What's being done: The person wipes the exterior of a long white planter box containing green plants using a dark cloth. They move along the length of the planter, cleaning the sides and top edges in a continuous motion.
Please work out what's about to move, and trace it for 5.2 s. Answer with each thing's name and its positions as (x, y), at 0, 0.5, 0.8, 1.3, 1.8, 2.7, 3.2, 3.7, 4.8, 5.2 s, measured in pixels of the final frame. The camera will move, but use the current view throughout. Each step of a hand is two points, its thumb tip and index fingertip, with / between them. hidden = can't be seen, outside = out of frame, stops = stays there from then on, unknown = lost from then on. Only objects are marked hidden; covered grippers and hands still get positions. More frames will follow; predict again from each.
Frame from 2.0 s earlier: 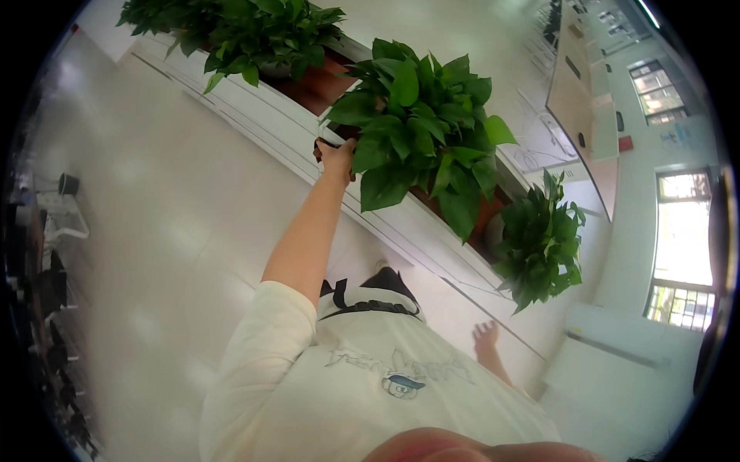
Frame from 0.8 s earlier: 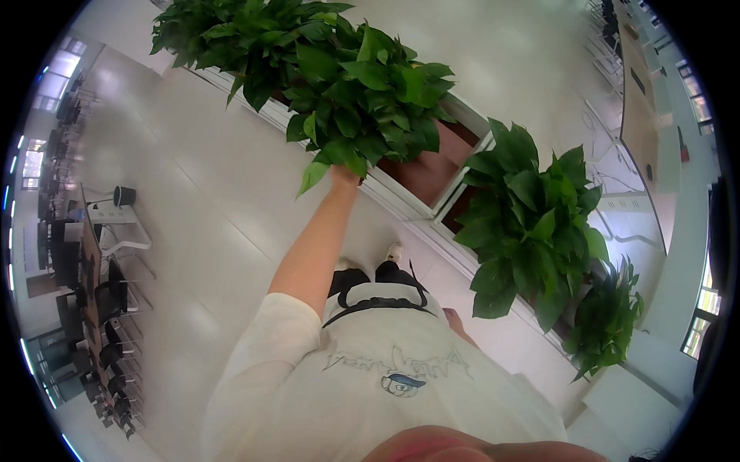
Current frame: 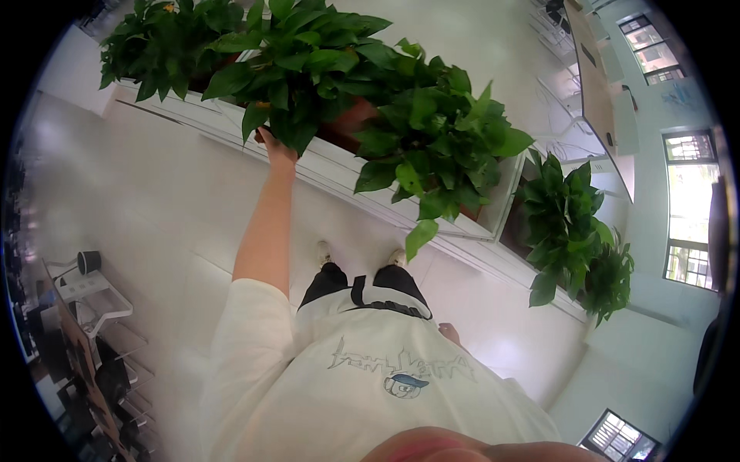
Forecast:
dark brown cloth: (264, 135) (233, 119) (254, 132) hidden hidden (267, 134) (221, 112) (208, 114) (153, 99) (128, 93)
left hand: (284, 124)/(276, 124) (250, 107)/(222, 110) (259, 113)/(258, 115) (358, 161)/(365, 167) (419, 187)/(408, 187) (289, 120)/(272, 113) (240, 100)/(207, 108) (224, 105)/(203, 107) (156, 91)/(152, 93) (129, 80)/(126, 79)
right hand: (440, 327)/(440, 322) (419, 325)/(420, 318) (430, 311)/(432, 299) (445, 233)/(456, 206) (440, 231)/(452, 206) (445, 225)/(458, 204) (409, 259)/(429, 238) (254, 216)/(250, 208) (197, 126)/(203, 95) (200, 124)/(207, 95)

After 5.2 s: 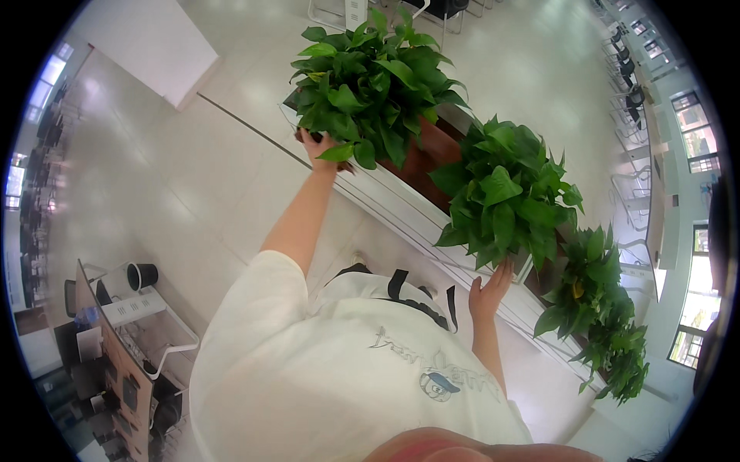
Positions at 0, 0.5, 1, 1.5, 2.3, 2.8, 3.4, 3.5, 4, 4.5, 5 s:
dark brown cloth: (321, 148) (318, 151) (411, 215) (489, 278) (403, 224) (328, 160) (283, 120) (285, 119) (340, 169) (408, 208) (485, 273)
left hand: (329, 129)/(315, 120) (327, 129)/(312, 124) (407, 201)/(415, 196) (480, 261)/(483, 258) (398, 203)/(407, 200) (325, 145)/(317, 135) (292, 118)/(279, 105) (291, 118)/(281, 104) (335, 148)/(325, 138) (420, 209)/(403, 189) (484, 261)/(476, 250)
right hand: (482, 279)/(504, 259) (476, 282)/(502, 262) (475, 283)/(499, 260) (486, 325)/(498, 301) (471, 326)/(475, 306) (490, 305)/(510, 286) (492, 290)/(517, 276) (491, 291)/(517, 276) (485, 286)/(517, 274) (484, 293)/(511, 275) (489, 300)/(508, 277)

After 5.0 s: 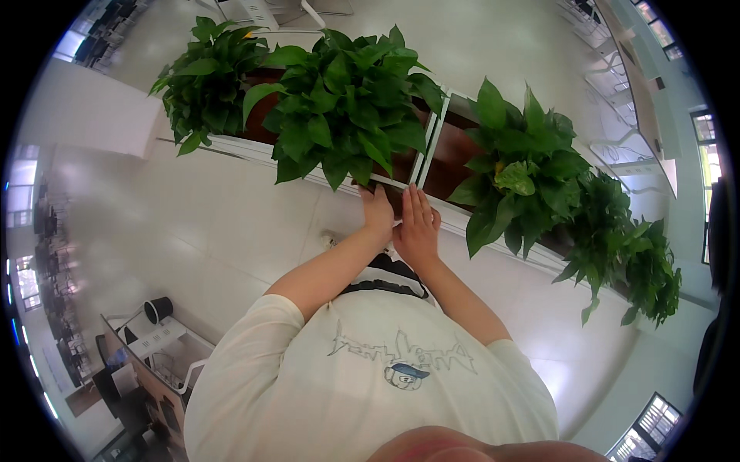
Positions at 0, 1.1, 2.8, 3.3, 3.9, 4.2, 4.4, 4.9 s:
dark brown cloth: (391, 196) (372, 219) (262, 164) (221, 155) (265, 165) (247, 160) (237, 157) (212, 150)
left hand: (379, 183)/(372, 176) (370, 220)/(368, 208) (178, 152)/(181, 144) (194, 125)/(202, 115) (194, 124)/(204, 120) (190, 123)/(200, 122) stops
right hand: (401, 225)/(408, 191) (387, 236)/(383, 214) (269, 156)/(261, 156) (230, 151)/(223, 149) (277, 158)/(276, 148) (321, 171)/(320, 159) (318, 167)/(318, 156) (228, 138)/(221, 135)

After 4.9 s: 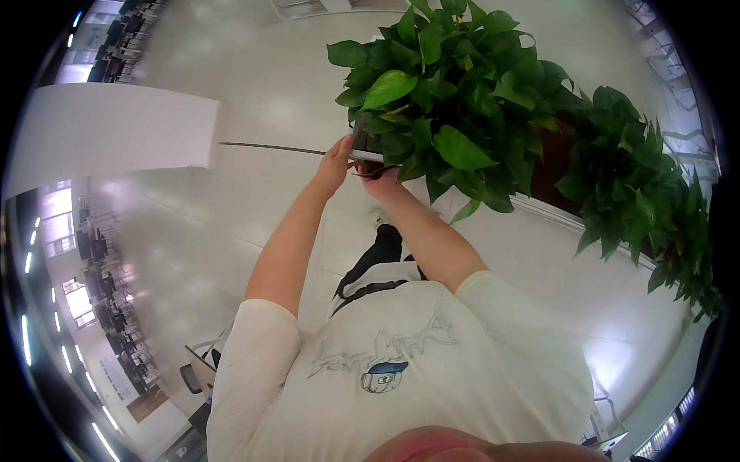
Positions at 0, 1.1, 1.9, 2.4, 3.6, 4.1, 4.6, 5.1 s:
dark brown cloth: (371, 169) (366, 168) hidden hidden hidden (488, 192) (500, 194) (515, 196)
left hand: (348, 138)/(349, 138) (363, 143)/(370, 130) (342, 137)/(347, 131) (327, 136)/(332, 132) (350, 138)/(354, 132) (329, 130)/(335, 125) (320, 127)/(323, 125) (318, 127)/(320, 127)
right hand: (394, 153)/(380, 148) (384, 158)/(379, 149) (392, 157)/(390, 151) (471, 182)/(470, 171) (479, 169)/(471, 151) (498, 191)/(499, 184) (508, 193)/(505, 186) (530, 194)/(529, 196)

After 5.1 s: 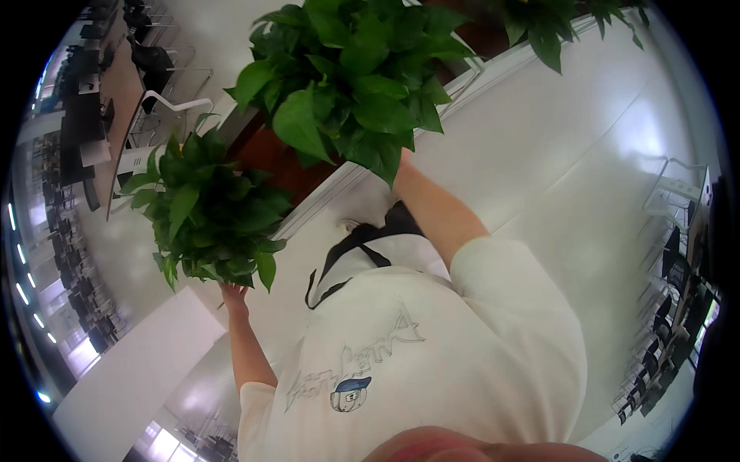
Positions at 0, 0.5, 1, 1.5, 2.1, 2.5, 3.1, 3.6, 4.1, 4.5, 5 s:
dark brown cloth: (368, 162) (373, 154) (348, 177) (423, 122) (439, 123) (447, 111) (447, 112) (429, 135) (435, 129) (440, 124) (435, 123)
left hand: (218, 278)/(224, 271) (221, 273)/(226, 262) (220, 271)/(224, 263) (265, 286)/(267, 284) (333, 235)/(326, 227) (309, 205)/(339, 196) (308, 198)/(334, 194) (308, 204)/(319, 191) (316, 190)/(327, 172) (306, 205)/(327, 193) (311, 202)/(345, 191)
right hand: (389, 136)/(388, 140) (383, 135)/(379, 142) (355, 160)/(346, 161) (428, 113)/(428, 114) (439, 116)/(441, 114) (450, 101)/(452, 102) (452, 103)/(448, 100) (439, 119)/(436, 113) (437, 121)/(427, 117) (446, 109)/(437, 102) (441, 107)/(433, 105)

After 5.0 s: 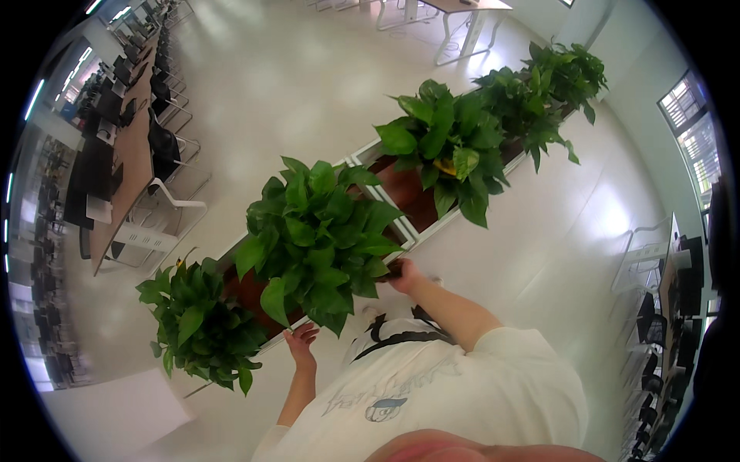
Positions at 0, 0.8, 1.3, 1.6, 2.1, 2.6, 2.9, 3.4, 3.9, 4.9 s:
dark brown cloth: (393, 270) (491, 190) (479, 205) (472, 217) (502, 193) (471, 204) (538, 153) (551, 132) (560, 129) (577, 115)
left hand: (284, 326)/(312, 322) (440, 275)/(436, 250) (434, 255)/(428, 228) (433, 259)/(428, 232) (434, 257)/(428, 232) (417, 256)/(410, 227) (419, 260)/(410, 225) (415, 259)/(399, 225) (480, 270)/(472, 255) (565, 142)/(561, 121)
right hand: (399, 256)/(393, 255) (493, 181)/(489, 179) (485, 189)/(479, 187) (471, 195)/(461, 196) (500, 185)/(496, 182) (475, 192)/(476, 191) (543, 154)/(544, 154) (548, 122)/(551, 125) (559, 117)/(561, 116) (575, 107)/(577, 111)

